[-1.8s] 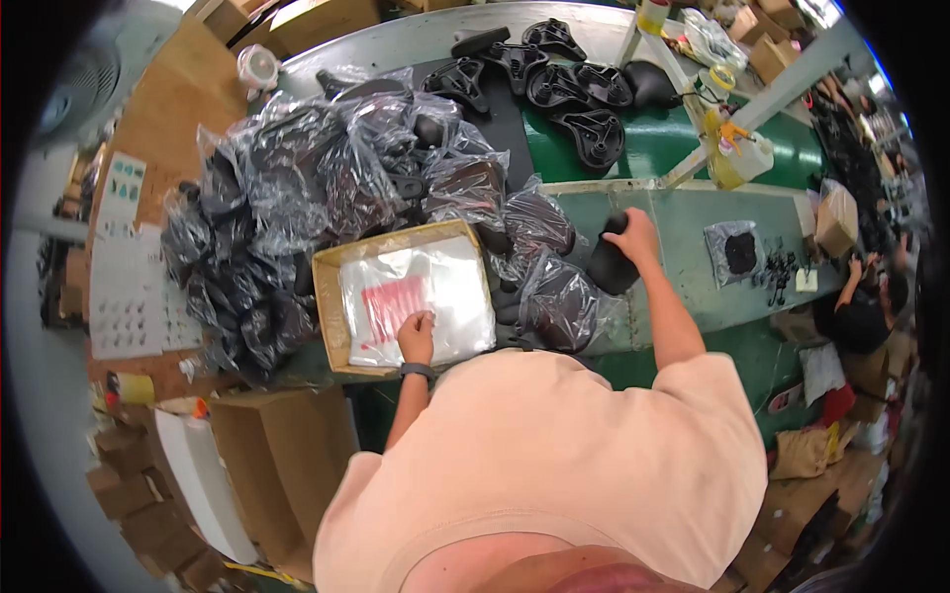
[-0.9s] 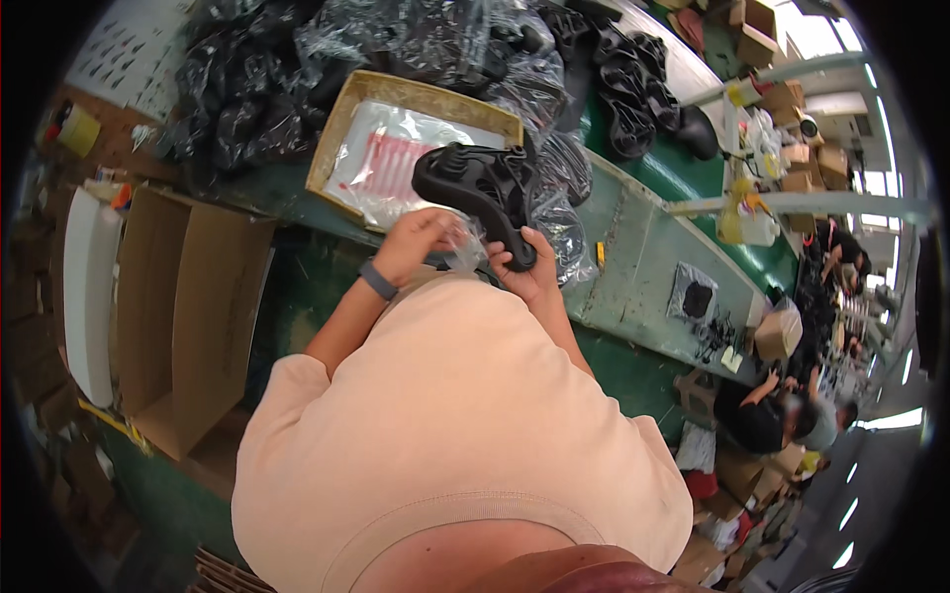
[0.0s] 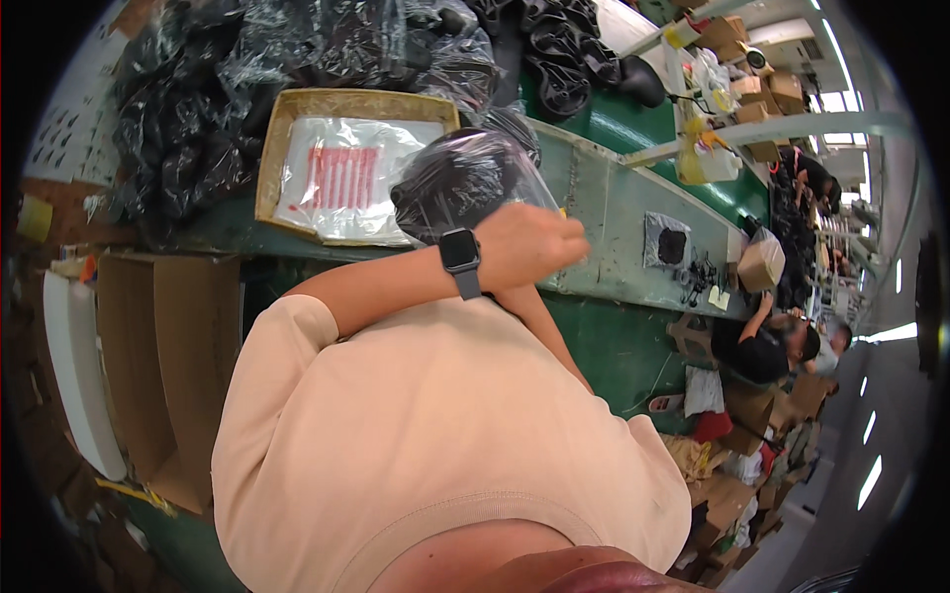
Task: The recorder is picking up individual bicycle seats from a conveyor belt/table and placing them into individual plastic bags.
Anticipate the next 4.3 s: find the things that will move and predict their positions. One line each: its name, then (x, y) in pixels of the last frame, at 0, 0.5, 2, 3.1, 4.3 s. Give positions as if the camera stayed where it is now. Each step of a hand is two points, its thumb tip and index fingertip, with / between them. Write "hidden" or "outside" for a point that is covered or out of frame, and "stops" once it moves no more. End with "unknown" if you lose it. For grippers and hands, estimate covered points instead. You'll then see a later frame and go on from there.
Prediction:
black bicycle seat: (453, 185) (557, 175) (580, 166) stops
black bicycle seat: (561, 89) (561, 89) (550, 166) (525, 202) (483, 142)
clear plastic bag: (482, 178) (564, 186) (583, 162) stops
clear plastic bag: (353, 178) (353, 178) (353, 178) (366, 178) (381, 203)
left hand: (556, 254)/(573, 244) (566, 248)/(585, 241) (423, 183)/(416, 180) (393, 180)/(394, 184) (334, 178)/(342, 181)
right hand: (469, 259)/(475, 227) (568, 235)/(556, 224) (592, 189)/(562, 179) (529, 252)/(513, 238) (502, 225)/(472, 187)

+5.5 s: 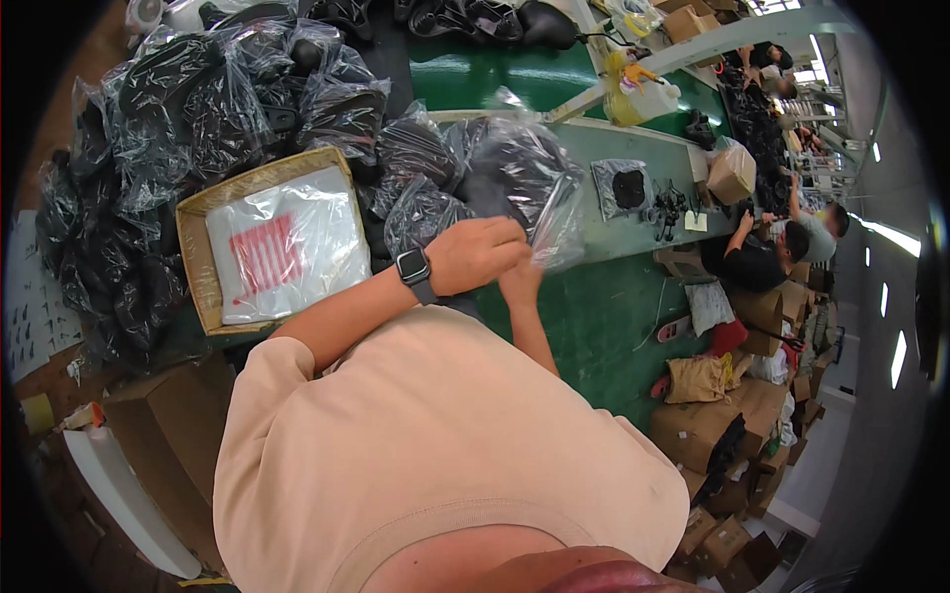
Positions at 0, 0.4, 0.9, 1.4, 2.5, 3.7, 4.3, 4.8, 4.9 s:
black bicycle seat: (512, 176) (553, 186) stops
black bicycle seat: (441, 16) (441, 16) (441, 16) (437, 12) (452, 175) (374, 241) (401, 238) (467, 220) (481, 220)
clear plastic bag: (522, 181) (554, 181) stops
clear plastic bag: (287, 245) (287, 245) (287, 245) (287, 245) (276, 248) (281, 314) (426, 261) (494, 230) (511, 229)
left hand: (515, 263)/(522, 254) (388, 219)/(387, 215) (348, 249)/(337, 247) (339, 238)/(334, 242) (302, 241)/(297, 243) (204, 304)/(211, 302) (478, 345)/(499, 332) (518, 271)/(527, 266) (543, 274)/(553, 272)
right hand: (497, 243)/(537, 218) (532, 220)/(556, 192) (463, 56)/(481, 35) (451, 52)/(472, 26) (468, 234)/(445, 214) (424, 314)/(383, 285) (418, 303)/(430, 270) (462, 308)/(472, 280) (472, 294)/(515, 262)

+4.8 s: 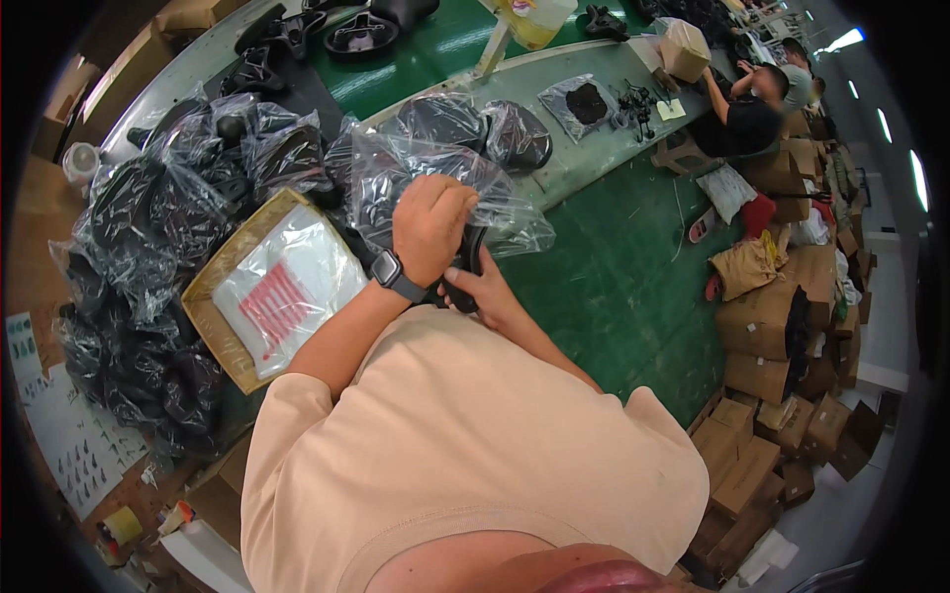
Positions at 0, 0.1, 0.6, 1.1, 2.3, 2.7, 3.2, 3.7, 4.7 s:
black bicycle seat: (423, 193) (434, 188) (559, 98) (535, 95) (535, 95) (535, 95) (535, 95) (535, 95) hidden
black bicycle seat: (361, 34) (361, 34) (361, 34) (361, 34) (349, 194) (405, 225) (454, 191) (380, 189) (260, 322)
clear plastic bag: (445, 190) (460, 182) (555, 86) (535, 92) (535, 92) (535, 92) (535, 92) (535, 92) hidden
clear plastic bag: (288, 292) (288, 292) (288, 292) (288, 292) (288, 292) (288, 292) (286, 287) (265, 315) (281, 490)
left hand: (469, 213)/(474, 205) (494, 206)/(500, 199) (443, 172)/(444, 165) (433, 241)/(425, 234) (363, 163)/(353, 156) (340, 238)/(363, 221) (323, 260)/(323, 264) (297, 299)/(298, 290) (293, 521)/(288, 517)
right hand: (448, 274)/(452, 246) (454, 257)/(483, 212) (561, 130)/(587, 102) (474, 84)/(472, 68) (486, 71)/(442, 81) (464, 183)/(450, 200) (441, 225)/(423, 251) (343, 265)/(329, 265) (267, 422)/(267, 430)

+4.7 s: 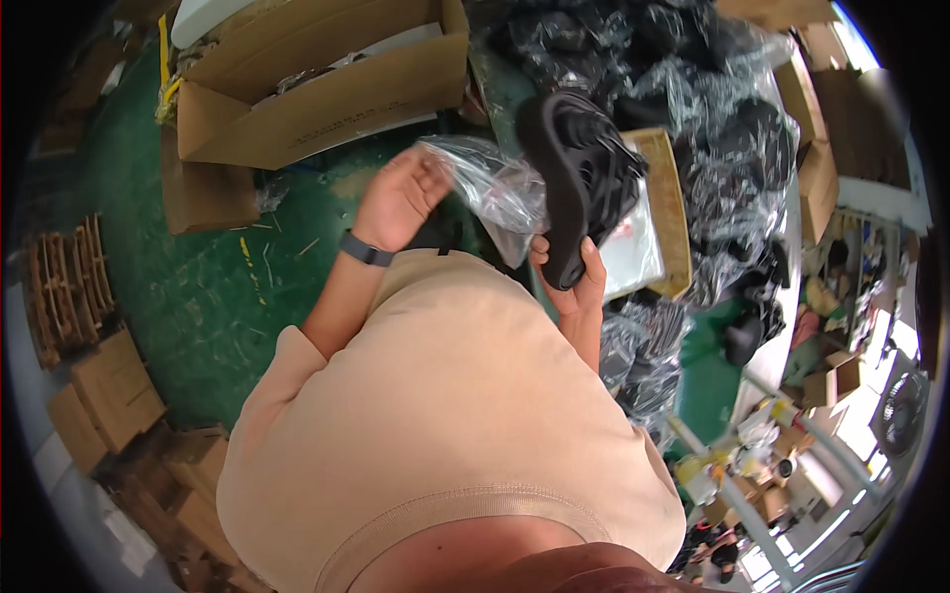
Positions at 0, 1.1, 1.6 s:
black bicycle seat: (579, 170) (502, 23) outside
clear plastic bag: (490, 185) outside outside
left hand: (416, 153)/(427, 150) outside outside
right hand: (588, 240)/(563, 213) (416, 27)/(428, 21) outside

